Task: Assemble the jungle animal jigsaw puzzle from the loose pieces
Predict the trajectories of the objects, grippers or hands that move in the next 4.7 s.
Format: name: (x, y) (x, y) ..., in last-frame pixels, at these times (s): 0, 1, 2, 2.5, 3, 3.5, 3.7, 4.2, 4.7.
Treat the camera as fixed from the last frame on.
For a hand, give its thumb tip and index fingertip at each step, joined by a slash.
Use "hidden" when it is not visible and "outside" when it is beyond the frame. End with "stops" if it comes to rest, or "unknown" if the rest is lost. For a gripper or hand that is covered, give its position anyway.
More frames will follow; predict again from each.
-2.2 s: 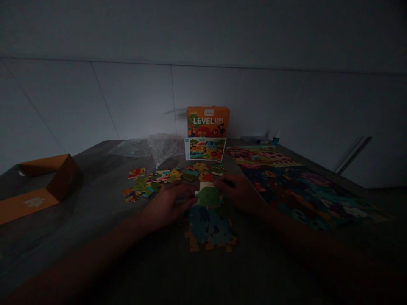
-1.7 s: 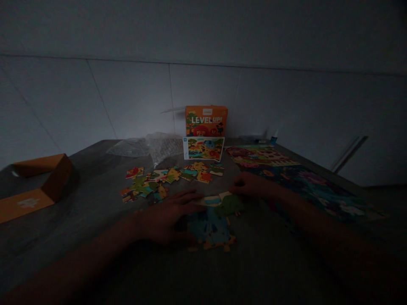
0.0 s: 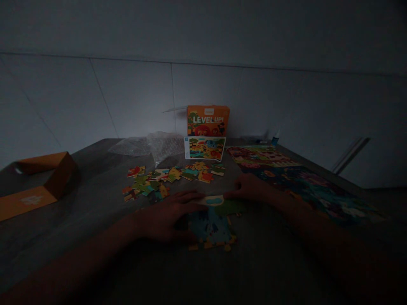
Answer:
left hand: (192, 243)/(209, 208) (193, 252)/(211, 214) (194, 252)/(211, 214) (194, 252)/(211, 213) (193, 251)/(211, 214) (194, 252)/(212, 214) (194, 251)/(211, 214) (194, 252)/(212, 214) (191, 243)/(210, 211)
right hand: (222, 197)/(242, 195) (217, 182)/(215, 171) (217, 183)/(216, 168) (219, 182)/(216, 172) (219, 180)/(217, 168) (218, 179)/(215, 168) (218, 179)/(215, 172) (220, 179)/(221, 177) (224, 176)/(220, 161)

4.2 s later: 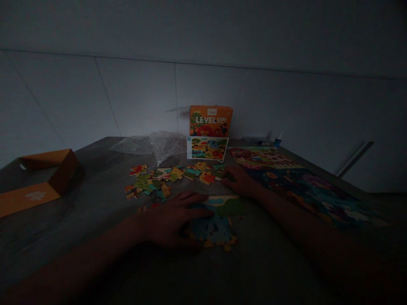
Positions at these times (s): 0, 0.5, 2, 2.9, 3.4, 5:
cream sky edge puzzle piece: (221, 169) (228, 168) (212, 194) (210, 190) (208, 190) (176, 205)
left hand: (196, 251)/(214, 214) (193, 243)/(212, 211) (200, 235)/(207, 199) (202, 220)/(204, 198) (201, 209)/(215, 195) (171, 181)/(171, 175)
right hand: (222, 180)/(223, 177) (226, 176)/(222, 161) (215, 185)/(213, 188) (213, 196)/(206, 186) (212, 196)/(206, 175) (226, 178)/(230, 173)

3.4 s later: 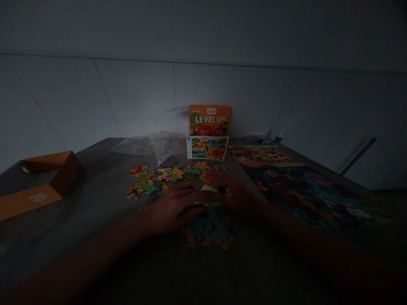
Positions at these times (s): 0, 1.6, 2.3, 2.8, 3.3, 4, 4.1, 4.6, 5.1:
cream sky edge puzzle piece: (209, 190) (176, 205) stops
olive green puzzle piece: hidden hidden (165, 172) (167, 163) (170, 163) (167, 173) hidden hidden hidden
left hand: (201, 209)/(215, 194) (172, 181)/(172, 175) (169, 173)/(170, 172) (163, 169)/(165, 172) (159, 169)/(161, 170) (169, 177)/(175, 174) (176, 181)/(182, 175) (173, 182)/(176, 173) (180, 186)/(182, 183)
right hand: (212, 196)/(206, 175) (227, 178)/(230, 172) stops

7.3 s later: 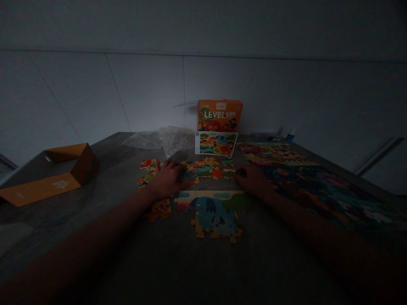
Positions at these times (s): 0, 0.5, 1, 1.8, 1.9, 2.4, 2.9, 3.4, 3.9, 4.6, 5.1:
teal and orange puzzle piece: (191, 180) (191, 180) (191, 177) (173, 186) stops
left hand: (191, 181)/(185, 174) (192, 183)/(184, 176) (192, 184)/(185, 172) (173, 167)/(176, 164) (183, 171)/(185, 166) (201, 213)/(209, 190) (202, 214)/(211, 193) (168, 173)/(168, 167) unknown
right hand: (235, 175)/(236, 173) (235, 175)/(236, 173) (235, 175)/(236, 173) (235, 175)/(235, 172) (233, 176)/(234, 171) (232, 179)/(229, 168) (233, 174)/(230, 164) (233, 174)/(230, 169) (234, 176)/(228, 175) stops

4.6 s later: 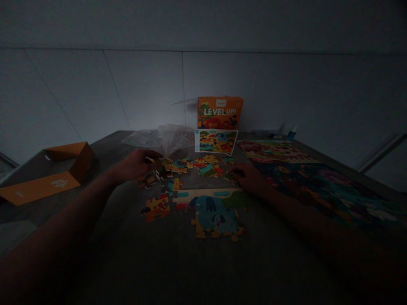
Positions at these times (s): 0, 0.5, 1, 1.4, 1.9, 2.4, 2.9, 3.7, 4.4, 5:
orange animal puzzle piece: (151, 179) (145, 178) (142, 170) (166, 156) (219, 184) (223, 185) (230, 174) stops
yellow patterned puzzle piece: hidden hidden hidden hidden hidden hidden hidden (164, 149) (181, 172) (181, 172)
left hand: (160, 165)/(162, 159) (152, 188)/(143, 182) (147, 179)/(140, 175) (166, 158)/(160, 154) (212, 201)/(209, 190) (212, 238)/(216, 190) (188, 179)/(191, 171) (164, 153)/(159, 151) (162, 180)/(156, 174) (162, 159)/(157, 163)
right hand: (235, 174)/(228, 174) (235, 174)/(228, 174) (235, 175)/(228, 174) (230, 175)/(227, 172) (223, 177)/(220, 181) (226, 175)/(224, 179) (234, 168)/(232, 168) (233, 170)/(233, 170) stops

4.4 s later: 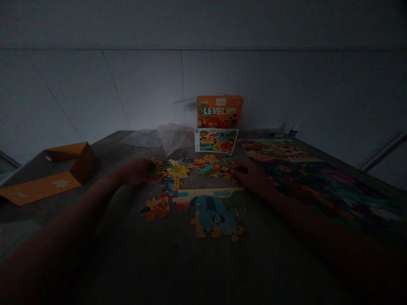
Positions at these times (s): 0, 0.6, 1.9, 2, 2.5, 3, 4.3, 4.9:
green foliage puzzle piece: (156, 175) (155, 180) (168, 182) stops
yellow-green leafy puzzle piece: hidden (164, 165) (165, 165) (164, 166) (163, 168) (163, 171) (183, 166) (190, 183)
left hand: (162, 179)/(156, 173) (162, 159)/(157, 162) (166, 157)/(162, 165) (166, 157)/(161, 164) (165, 179)/(171, 163) (158, 164)/(158, 165) (178, 169)/(175, 163) (187, 174)/(188, 176)

